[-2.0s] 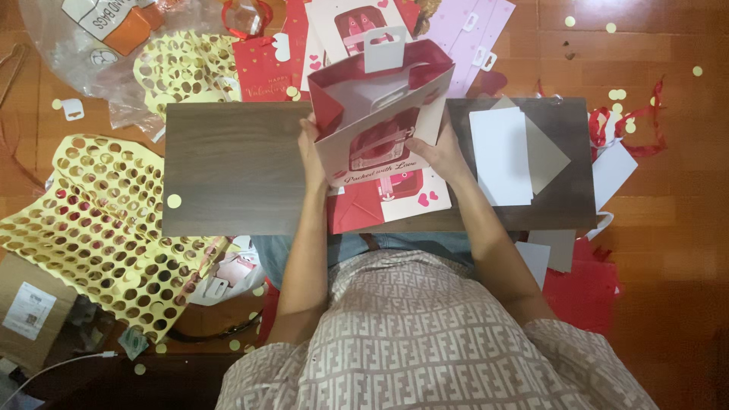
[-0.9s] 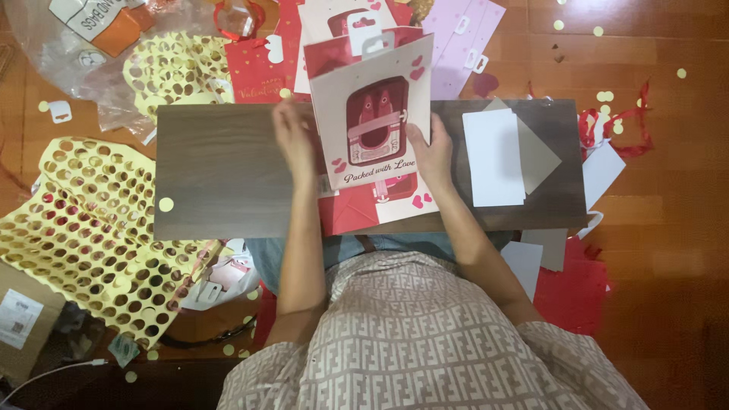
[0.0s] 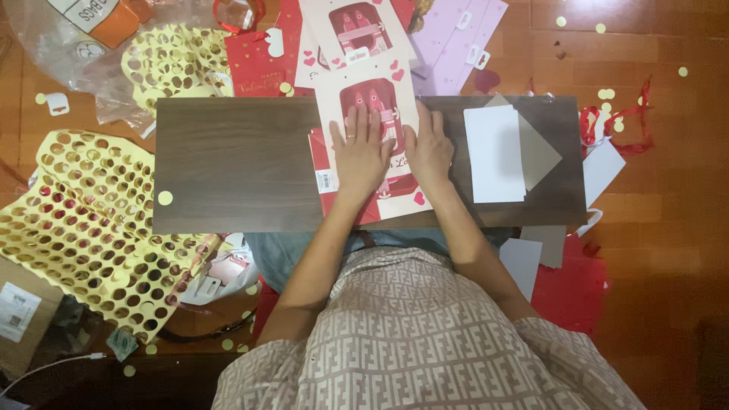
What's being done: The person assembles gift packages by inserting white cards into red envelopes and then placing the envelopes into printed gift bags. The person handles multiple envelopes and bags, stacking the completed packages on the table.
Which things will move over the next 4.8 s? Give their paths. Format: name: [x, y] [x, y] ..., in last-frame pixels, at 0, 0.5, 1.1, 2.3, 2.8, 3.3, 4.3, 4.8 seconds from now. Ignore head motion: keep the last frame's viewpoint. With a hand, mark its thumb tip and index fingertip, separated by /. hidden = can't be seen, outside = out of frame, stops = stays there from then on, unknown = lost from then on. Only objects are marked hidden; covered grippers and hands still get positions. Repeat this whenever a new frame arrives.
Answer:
cream 'Packed with Love' gift bag: [367, 120] [378, 62] [374, 11] stops
cream 'Packed with Love' gift bag: [383, 191] [383, 191] [383, 191] [383, 167] [413, 125] [402, 127] [435, 87] [514, 75]
left hand: [392, 141]/[375, 110] [405, 163]/[411, 143] [406, 158]/[413, 145] [411, 163]/[402, 155] [427, 174]/[428, 158] [426, 194]/[437, 170] [416, 137]/[422, 120] [433, 144]/[444, 124]
right hand: [408, 127]/[418, 102] [434, 76]/[440, 56] [420, 130]/[427, 113] [419, 153]/[415, 147] [389, 148]/[391, 124] [374, 138]/[370, 110] [435, 138]/[440, 122] [452, 147]/[462, 105]

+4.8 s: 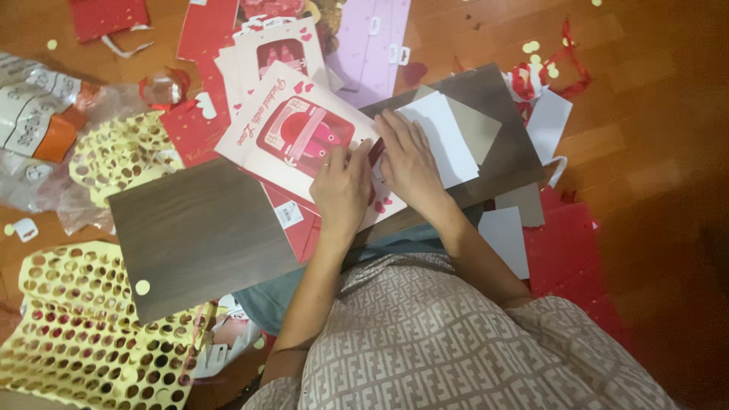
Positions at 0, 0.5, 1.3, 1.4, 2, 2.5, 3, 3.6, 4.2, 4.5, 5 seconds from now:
cream 'Packed with Love' gift bag: [301, 139] [310, 131] [320, 134] [319, 134] [317, 136] [317, 137] [318, 135] [311, 127] [277, 108] [293, 119] [283, 138]
white card with grey back: [442, 140] [442, 140] [442, 140] [442, 140] [428, 117] [435, 104] [424, 100] [436, 134] [385, 154] [338, 170] hidden
left hand: [365, 161]/[367, 141] [378, 162]/[386, 136] [387, 168]/[394, 146] [386, 168]/[394, 148] [385, 170]/[390, 157] [384, 171]/[390, 157] [386, 170]/[389, 156] [373, 160]/[380, 135] [311, 145]/[318, 89] [318, 162]/[335, 106] [324, 166]/[338, 119]
right hand: [388, 156]/[381, 117] [394, 151]/[390, 114] [399, 166]/[428, 115] [403, 161]/[429, 113] [404, 156]/[431, 107] [406, 146]/[438, 96] [411, 132]/[448, 87] [449, 131]/[439, 125] [400, 137]/[391, 124] [364, 152]/[356, 142] [316, 167]/[310, 143]

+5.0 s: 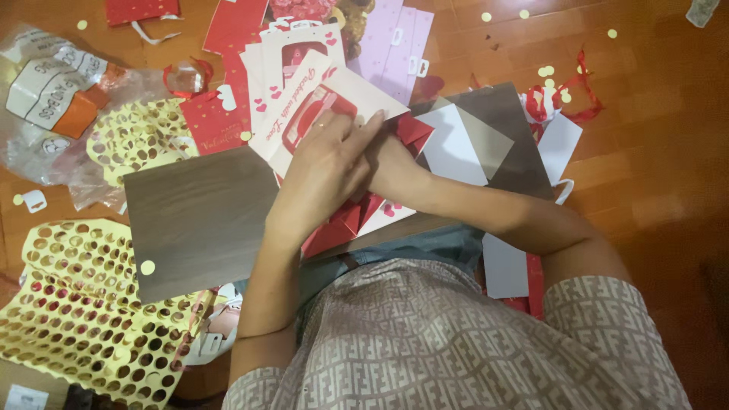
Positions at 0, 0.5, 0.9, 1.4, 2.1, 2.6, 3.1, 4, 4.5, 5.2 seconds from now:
cream 'Packed with Love' gift bag: [328, 128] [299, 159] [221, 200] [181, 188] [160, 197] [131, 202] [135, 231] [239, 150] [260, 132] [243, 57]
left hand: [362, 157]/[380, 114] [313, 155]/[333, 112] [291, 165]/[302, 127] [327, 174]/[329, 138] [306, 176]/[315, 139] [336, 189]/[335, 150] [274, 156]/[281, 119] [237, 168]/[211, 145] [289, 161]/[258, 149] [298, 158]/[277, 139]
right hand: [348, 163]/[345, 140] [328, 161]/[324, 149] [316, 158]/[305, 144] [294, 166]/[281, 152] [295, 158]/[285, 142] [307, 168]/[298, 150] [322, 190]/[313, 175] [340, 148]/[351, 98] [351, 150]/[355, 124] [361, 68]/[366, 41]

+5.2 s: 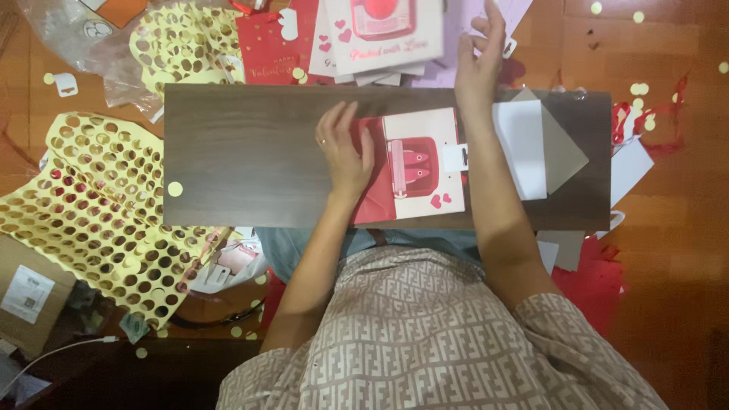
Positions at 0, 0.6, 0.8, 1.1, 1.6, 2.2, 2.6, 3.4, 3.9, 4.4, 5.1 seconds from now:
cream 'Packed with Love' gift bag: [382, 18] outside stops
cream 'Packed with Love' gift bag: [401, 166] [401, 166] [401, 166] [397, 167] [396, 166] [381, 144] [404, 140] [361, 93] [362, 87] [359, 90] [375, 94]
left hand: [365, 131]/[351, 106] [380, 134]/[382, 126] [380, 135]/[382, 127] [381, 135]/[382, 128] [388, 140]/[389, 130] [435, 188]/[423, 132] [419, 192]/[427, 173] [379, 147]/[401, 114] [371, 153]/[400, 121] [368, 155]/[396, 133] [410, 161]/[438, 138]
right hand: [463, 43]/[480, 13] [448, 139]/[455, 123] [449, 141]/[456, 123] [456, 142]/[454, 133] [444, 155]/[435, 148] [438, 150]/[433, 131] [403, 165]/[402, 139] [402, 168]/[406, 150] [425, 147]/[456, 79] [429, 159]/[476, 91] [452, 161]/[504, 103]

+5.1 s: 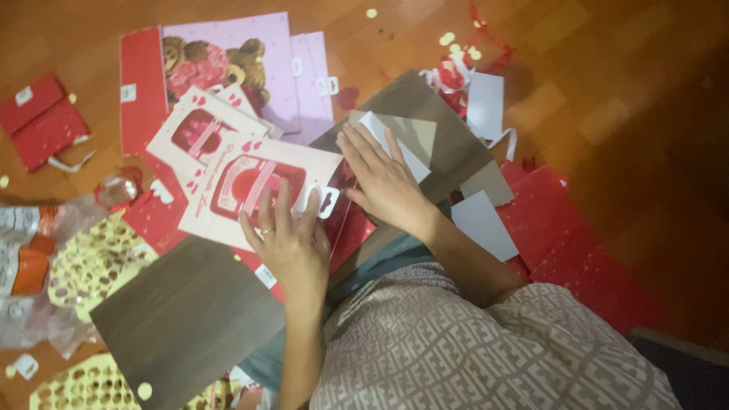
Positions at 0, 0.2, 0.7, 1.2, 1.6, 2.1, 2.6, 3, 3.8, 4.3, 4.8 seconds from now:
cream 'Packed with Love' gift bag: [260, 194] [254, 194] [249, 196] [243, 204] [243, 204] [243, 204] [243, 204] [243, 204] [243, 204] [262, 191] [275, 181]
white card with grey back: [394, 150] [394, 150] [394, 150] [394, 150] [361, 144] [362, 146] [359, 149] [355, 145] [358, 138] [316, 166] [305, 204]
left hand: [313, 221]/[315, 194] [309, 228]/[311, 201] [364, 211]/[327, 161] [368, 191]/[347, 150] [361, 203]/[349, 159] [365, 200]/[346, 168] [372, 200]/[352, 170] [373, 199]/[352, 170] [363, 192]/[328, 149] [338, 236]/[304, 188] [323, 241]/[308, 210]
right hand: [348, 195]/[343, 137] [349, 192]/[348, 134] [355, 183]/[356, 125] [360, 178]/[367, 129] [359, 192]/[366, 138] [361, 179]/[372, 137] [357, 175]/[390, 135] [361, 174]/[382, 136] [366, 148]/[371, 131] [351, 172]/[339, 162] [343, 194]/[325, 189]

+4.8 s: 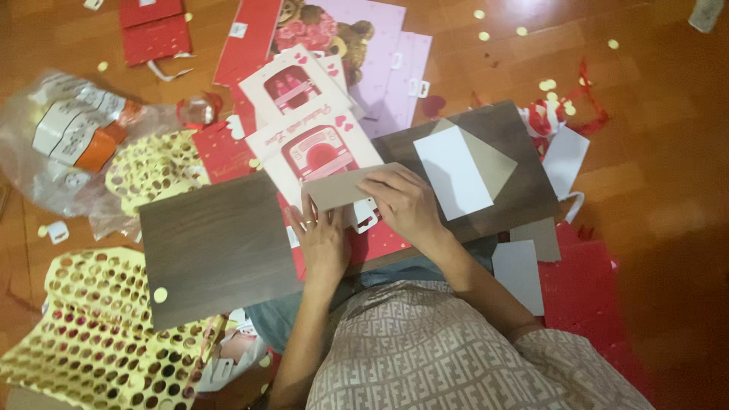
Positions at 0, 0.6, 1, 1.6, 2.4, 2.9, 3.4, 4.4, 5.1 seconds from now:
cream 'Packed with Love' gift bag: [318, 157] [322, 150] [323, 152] [322, 161] [349, 192] [343, 172] [343, 171] [338, 184] [330, 174]
white card with grey back: [347, 187] [329, 242] [337, 260] [361, 192] hidden hidden hidden hidden hidden
left hand: [338, 228]/[337, 195] [329, 197]/[319, 174] [318, 171]/[314, 158] [304, 169]/[304, 158] [362, 196]/[360, 182] [340, 200]/[336, 187] [344, 199]/[339, 189] [315, 202]/[308, 195] [255, 162]/[260, 147]
right hand: [376, 192]/[363, 182] [353, 245]/[340, 238] [354, 262]/[344, 261] [403, 185]/[383, 175] [346, 187]/[335, 181] [326, 164]/[318, 168] [336, 158]/[328, 164] [322, 198]/[315, 188] [399, 206]/[413, 107]

